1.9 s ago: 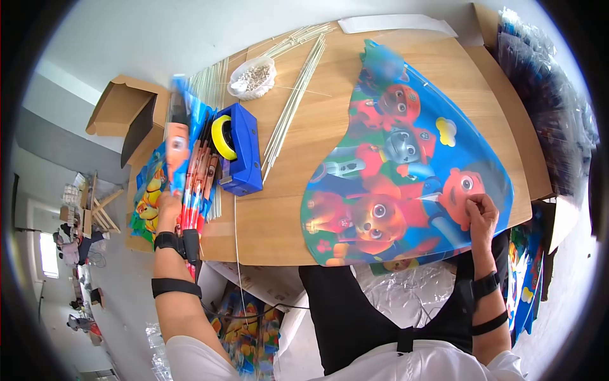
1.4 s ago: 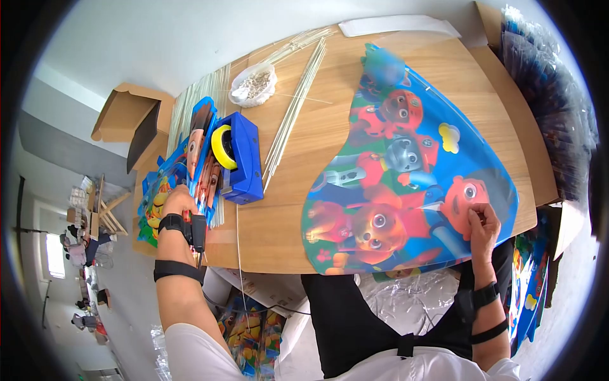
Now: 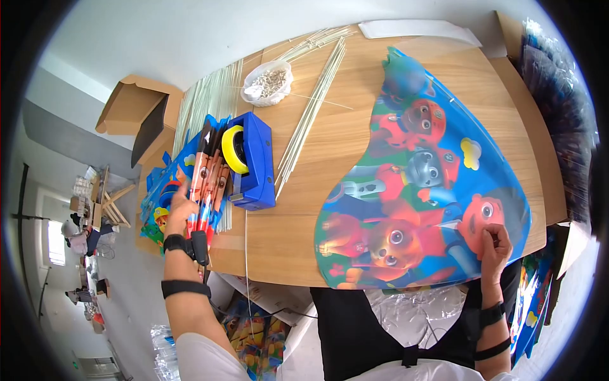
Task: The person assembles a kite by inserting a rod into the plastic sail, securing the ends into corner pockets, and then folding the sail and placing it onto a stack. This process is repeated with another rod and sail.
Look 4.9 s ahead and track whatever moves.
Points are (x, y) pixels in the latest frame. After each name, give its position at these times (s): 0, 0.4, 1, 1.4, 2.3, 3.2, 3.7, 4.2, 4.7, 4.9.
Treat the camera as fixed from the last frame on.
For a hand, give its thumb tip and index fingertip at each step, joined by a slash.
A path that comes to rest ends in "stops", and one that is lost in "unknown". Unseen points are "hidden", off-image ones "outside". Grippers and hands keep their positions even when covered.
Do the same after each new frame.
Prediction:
folded cartoon-print kite: (186, 186) (182, 208) stops
thin white kite rod: (321, 100) (321, 100) (318, 106) (379, 162) (448, 245) (452, 236) (449, 235) (472, 231) (483, 230) (483, 230)
left hand: (194, 206)/(193, 183) (314, 120)/(314, 125) (331, 114)/(330, 115) (354, 220)/(357, 220) (349, 255)/(353, 252) (350, 246)/(352, 244) (347, 246)/(349, 243) (377, 244)/(383, 239) (396, 239)/(400, 236) (395, 238)/(401, 235)
right hand: (487, 230)/(487, 232) (487, 232)/(486, 234) (486, 233)/(487, 234) (494, 236)/(492, 238) (497, 242)/(500, 232) (479, 234)/(481, 230) (478, 231)/(480, 227) (477, 236)/(480, 230) stops

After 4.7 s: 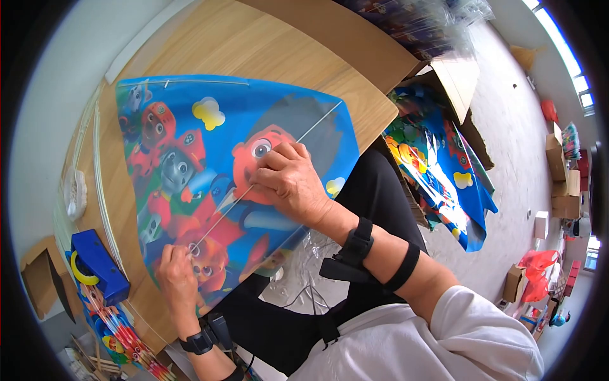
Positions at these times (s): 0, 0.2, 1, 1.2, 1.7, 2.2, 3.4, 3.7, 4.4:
thin white kite rod: (261, 178) (261, 178) (254, 185) (246, 192) (246, 193) (248, 191) (243, 192) stops
long thin white rod: (152, 332) (152, 332) (152, 332) (152, 332) (152, 332) (152, 332) (201, 351) (193, 349) (200, 351)
left hand: (186, 257)/(186, 253) (186, 256)/(186, 251) (209, 258)/(187, 244) (233, 261)/(198, 242) (234, 259)/(198, 244) (233, 259)/(199, 243) (230, 370)/(239, 366) (134, 350)/(132, 345) (120, 339)/(124, 344)
right hand: (262, 185)/(261, 184) (261, 185)/(260, 185) (255, 187)/(252, 180) (255, 186)/(251, 181) (254, 186)/(251, 181) (257, 187)/(251, 177) (204, 362)/(207, 361) (194, 360)/(196, 361) (189, 359)/(192, 359)

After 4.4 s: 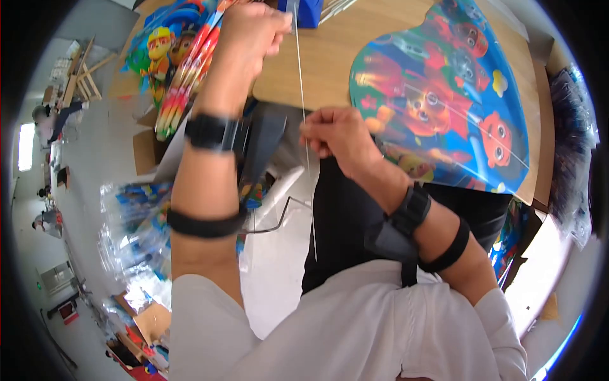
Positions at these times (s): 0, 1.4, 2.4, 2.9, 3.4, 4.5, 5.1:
long thin white rod: (306, 138) (295, 72) stops
long strip of clear tape: (293, 14) (276, 106) (263, 122) (442, 170) (494, 187) (495, 137) (486, 131)
left hand: (294, 16)/(283, 21) (267, 263)/(263, 261) (252, 266)/(250, 263) (325, 222)/(324, 220) (389, 167)/(387, 162) (404, 78)/(403, 77) (404, 80)/(404, 80)
right hand: (302, 127)/(305, 131) outside/(300, 3) (323, 8)/(328, 9) (539, 128)/(534, 121) (533, 203)/(534, 207) (532, 171)/(532, 177) (529, 170)/(529, 175)

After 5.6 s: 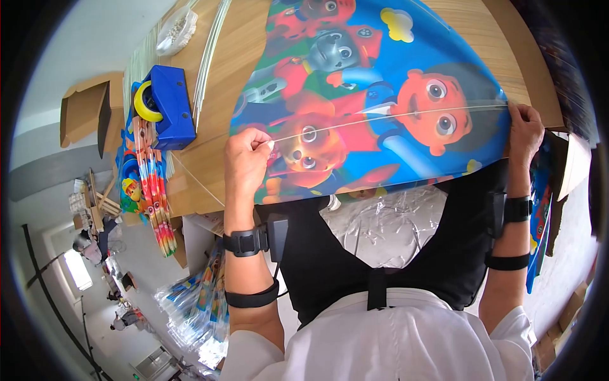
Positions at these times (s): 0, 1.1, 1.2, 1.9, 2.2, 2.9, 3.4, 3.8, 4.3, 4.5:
blue cartoon-print kite sail: (354, 100) (354, 100) (354, 100) (354, 100) (354, 100) (378, 88) (375, 81) stops
thin white kite rod: (395, 115) (395, 115) (395, 115) (395, 115) (395, 115) (449, 106) (447, 104) (453, 105) (449, 105) (448, 107)
long strip of clear tape: (392, 114) (397, 115) (396, 116) (399, 117) (414, 115) (475, 110) (492, 114) stops
left hand: (269, 143)/(270, 144) (273, 143)/(268, 145) (275, 143)/(267, 146) (305, 163)/(273, 138) (403, 151)/(387, 106) (516, 90)/(526, 80) (521, 104)/(527, 95) (527, 109)/(530, 107) (525, 108)/(521, 104) (524, 111)/(521, 104)
right hand: (512, 102)/(516, 108) (511, 103)/(515, 109) (511, 103)/(515, 110) (511, 103)/(515, 109) (512, 104)/(516, 112) (530, 103)/(530, 110) (531, 117)/(537, 120) (532, 120)/(533, 116) (531, 115)/(524, 119) (531, 105)/(521, 116)

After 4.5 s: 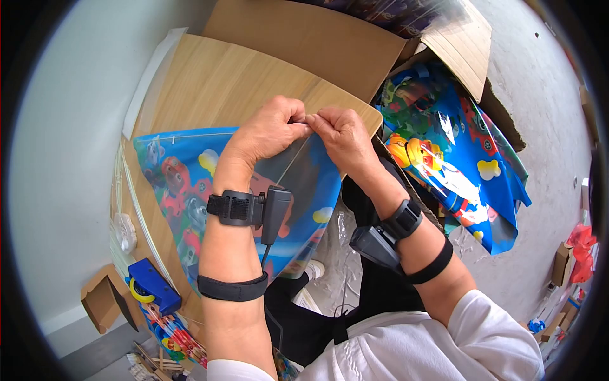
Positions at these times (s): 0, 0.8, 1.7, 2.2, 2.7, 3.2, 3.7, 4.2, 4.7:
blue cartoon-print kite sail: (236, 200) (238, 206) (232, 207) (230, 218) (221, 224) (221, 226) (222, 224) (227, 213) (224, 209)
small piece of clear tape: hidden hidden hidden hidden (162, 309) (162, 314) (187, 309) (214, 214) (270, 164)
left hand: (308, 130)/(301, 129) (262, 252)/(230, 237) (188, 199)/(182, 193) (147, 306)/(148, 306) (156, 306)/(156, 308) (162, 318)/(162, 319) (181, 310)/(183, 310) (209, 221)/(208, 217) (267, 163)/(265, 164)
right hand: (308, 117)/(319, 130) (264, 193)/(248, 204) (266, 184)/(266, 183) (276, 162)/(278, 163) (276, 163)/(278, 163) (277, 162)/(279, 161) (272, 169)/(276, 167) (275, 172)/(273, 170) (275, 172)/(271, 173)

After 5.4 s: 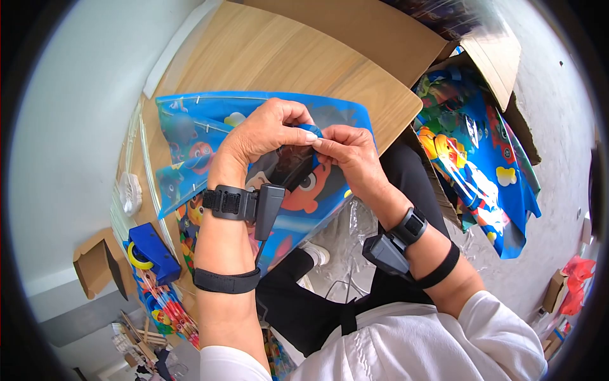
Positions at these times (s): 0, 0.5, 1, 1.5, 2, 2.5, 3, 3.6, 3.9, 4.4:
blue cartoon-print kite sail: (243, 176) (243, 171) (240, 172) (229, 187) (133, 190) (88, 286) (149, 291) (144, 297) (144, 297) (150, 289)
left hand: (313, 143)/(311, 136) (316, 133)/(306, 135) (317, 133)/(307, 133) (298, 154)/(275, 110) (153, 230)/(156, 227) (118, 317)/(103, 312) (167, 312)/(159, 304) (167, 225)/(162, 223) (162, 227)/(163, 225) (161, 303)/(157, 302)
right hand: (314, 139)/(314, 146) (333, 134)/(335, 126) (328, 127)/(328, 122) (329, 119)/(341, 132) (302, 135)/(300, 136) (293, 184)/(289, 179) (293, 184)/(290, 181) (290, 185)/(286, 184) stops

